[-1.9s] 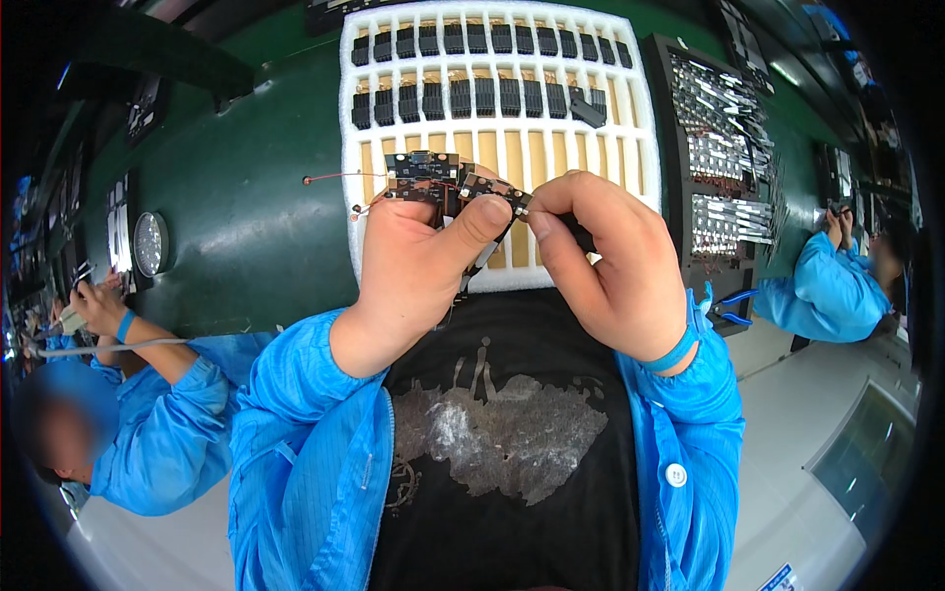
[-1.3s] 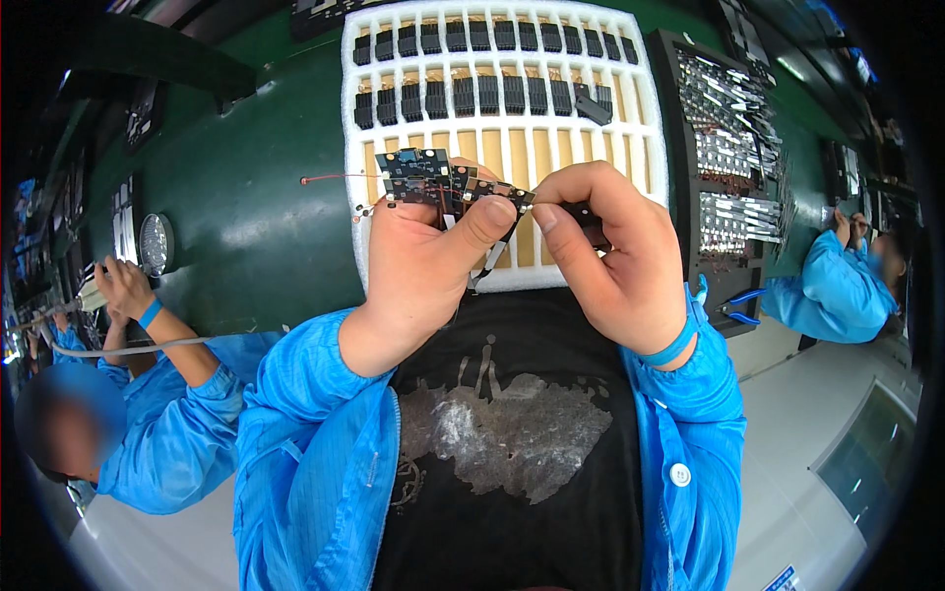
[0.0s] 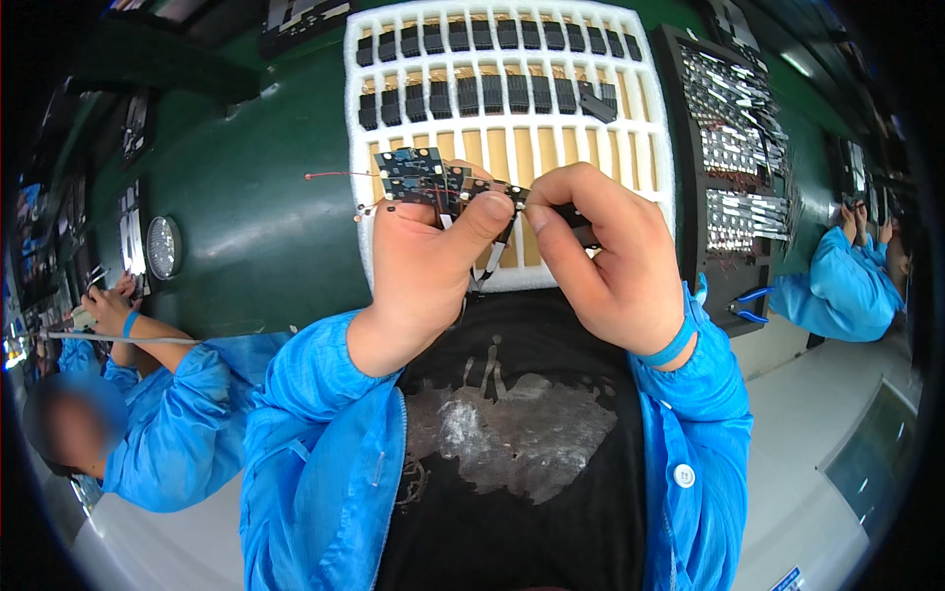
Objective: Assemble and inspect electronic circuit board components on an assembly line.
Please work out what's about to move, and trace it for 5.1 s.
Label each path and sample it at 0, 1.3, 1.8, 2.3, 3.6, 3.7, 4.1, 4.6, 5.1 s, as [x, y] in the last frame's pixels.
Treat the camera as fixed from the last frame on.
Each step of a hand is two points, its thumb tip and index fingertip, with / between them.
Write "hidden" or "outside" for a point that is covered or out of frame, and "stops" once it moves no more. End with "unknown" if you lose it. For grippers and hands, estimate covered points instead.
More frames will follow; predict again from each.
bunch of small circuit boards with cables: [415, 176] [404, 173] [324, 170] [195, 270] [337, 208] [353, 218] [425, 201] [420, 182] [406, 189]
small circuit board with ribbon cable: [502, 194] [495, 190] [436, 167] outside hidden hidden hidden hidden hidden
small black speaker module: [598, 106] [598, 106] hidden hidden [581, 74] [594, 95] [606, 91] [571, 181] [569, 185]
left hand: [501, 195]/[491, 192] [496, 193]/[487, 183] [385, 189]/[413, 192] [209, 260]/[234, 250] [345, 223]/[387, 234] [365, 229]/[408, 235] [441, 224]/[477, 226] [441, 205]/[479, 208] [428, 209]/[464, 212]
right hand: [543, 218]/[544, 213] [527, 220]/[537, 204] [463, 198]/[487, 182] outside [582, 89]/[588, 69] [601, 110]/[608, 89] [599, 124]/[602, 113] [590, 200]/[590, 187] [558, 183]/[567, 179]

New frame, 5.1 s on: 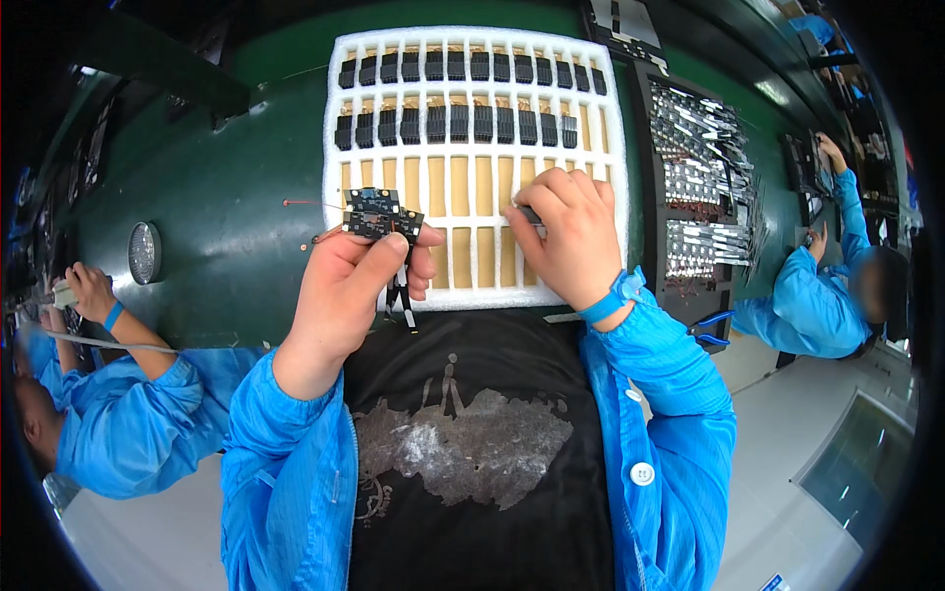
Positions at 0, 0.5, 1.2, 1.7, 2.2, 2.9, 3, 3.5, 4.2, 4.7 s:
bunch of small circuit boards with cables: [380, 214] [383, 211] [403, 225] [403, 230] [392, 226] [386, 229] [386, 231] [385, 234] [385, 230] [390, 227]
left hand: [398, 234]/[431, 238] [398, 230]/[432, 232] [439, 246]/[447, 238] [435, 247]/[440, 219] [412, 226]/[430, 225] [417, 233]/[418, 224] [417, 234]/[415, 224] [416, 233]/[415, 229] [417, 231]/[416, 228] [424, 237]/[434, 238]
right hand: [521, 213]/[530, 209] [519, 226]/[525, 218] [481, 253]/[480, 245] [465, 246]/[462, 240] [458, 248]/[457, 242] [452, 249]/[452, 241] [451, 248]/[451, 240] [452, 249]/[458, 239] [448, 248]/[454, 237] [453, 243]/[458, 228]

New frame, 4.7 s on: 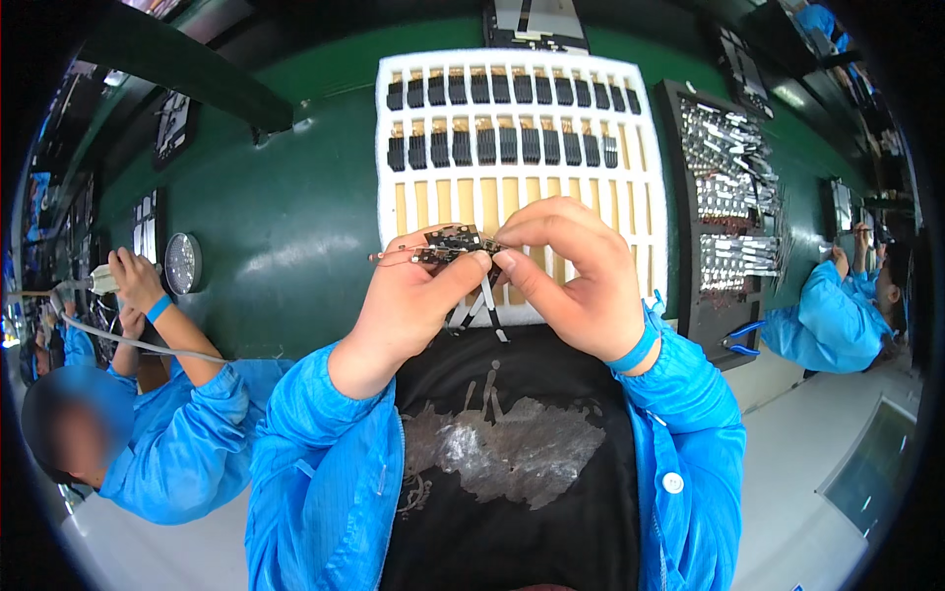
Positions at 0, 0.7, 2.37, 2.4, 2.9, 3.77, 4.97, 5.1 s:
bunch of small circuit boards with cables: [450, 244] [432, 233] [465, 271] [466, 274] [374, 259] [314, 251] [410, 283] [411, 281]
small circuit board with ribbon cable: [484, 247] [488, 247] [493, 269] [493, 269] [538, 205] outside [314, 32] [314, 32]
small black speaker module: hidden hidden [535, 284] [536, 283] [579, 254] hidden hidden hidden
left hand: [484, 254]/[492, 254] [448, 233]/[469, 225] [494, 305]/[496, 228] [495, 307]/[496, 227] [399, 294]/[414, 224] [314, 253]/[325, 221] [394, 279]/[428, 255] [391, 283]/[434, 244]
right hand: [513, 260]/[519, 247] [526, 243]/[533, 242] [558, 248]/[564, 246] [558, 248]/[564, 244] [610, 178]/[606, 174] outside [442, 297]/[450, 284] [441, 296]/[449, 283]

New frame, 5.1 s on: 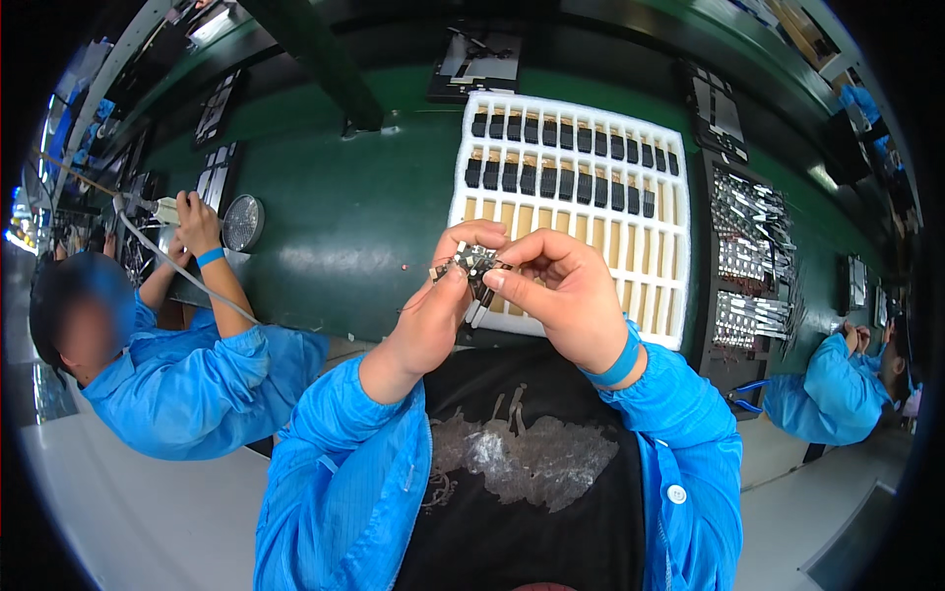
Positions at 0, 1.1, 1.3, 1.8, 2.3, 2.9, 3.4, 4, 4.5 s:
bunch of small circuit boards with cables: [472, 263] [478, 293] [478, 293] [498, 279] [561, 254] [530, 241] [482, 263] [482, 250] [483, 257]
left hand: [458, 257]/[496, 240] [455, 314]/[519, 212] [458, 317]/[515, 204] [502, 311]/[530, 195] [571, 279]/[573, 281] [537, 244]/[560, 293] [478, 253]/[523, 291] [482, 242]/[520, 282] [490, 252]/[527, 284]
right hand: [494, 281]/[503, 272] [495, 306]/[496, 275] [496, 304]/[496, 273] [506, 295]/[503, 265] [562, 271]/[573, 251] [600, 345]/[639, 265] outside [792, 566]/[809, 573] unknown

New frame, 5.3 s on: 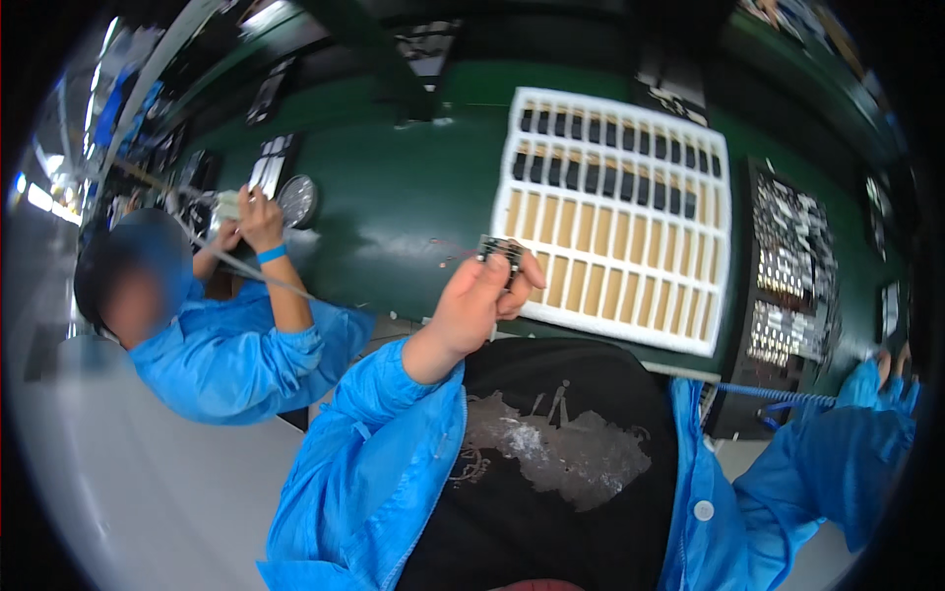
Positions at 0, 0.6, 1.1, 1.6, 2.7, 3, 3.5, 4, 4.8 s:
bunch of small circuit boards with cables: [499, 251] [557, 255] [549, 257] [546, 260] [534, 244] [535, 240] [542, 240] [550, 240] [562, 237]
stack of black speaker modules: [688, 204] [688, 204] [688, 204] [684, 199] [694, 192] [691, 192] [634, 187] [629, 179] [642, 181]
small black speaker module: hidden hidden hidden hidden hidden hidden hidden [647, 186] [659, 265]
left hand: [496, 245]/[535, 279] [558, 249]/[581, 285] [548, 255]/[575, 288] [550, 254]/[572, 288] [533, 237]/[565, 281] [533, 233]/[565, 277] unknown

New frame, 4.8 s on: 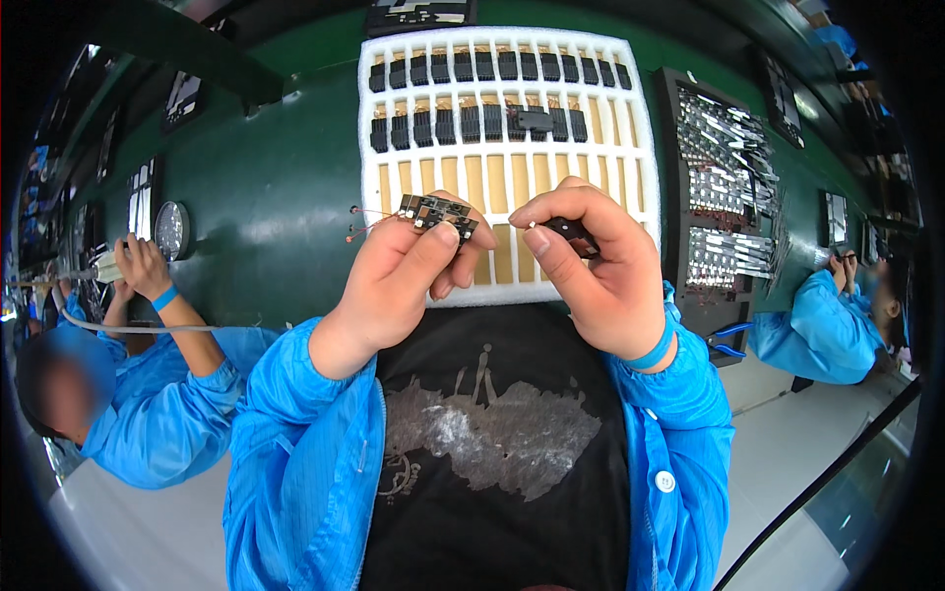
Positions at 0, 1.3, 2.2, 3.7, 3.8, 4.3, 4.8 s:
bunch of small circuit boards with cables: [437, 217] [427, 225] [421, 210] [417, 225] stops
small black speaker module: [570, 235] [537, 267] [527, 254] [513, 247] [513, 246] [516, 255] [520, 263]
left hand: [448, 216]/[481, 243] [496, 261]/[486, 259] [418, 214]/[468, 218] [459, 242]/[453, 233] [458, 242]/[452, 232] [459, 244]/[459, 232] [461, 240]/[465, 223]
right hand: [536, 242]/[525, 222] [515, 279]/[494, 213] [501, 251]/[493, 245] [491, 249]/[487, 257] [490, 247]/[487, 257] [491, 250]/[487, 264] [489, 257]/[493, 251]

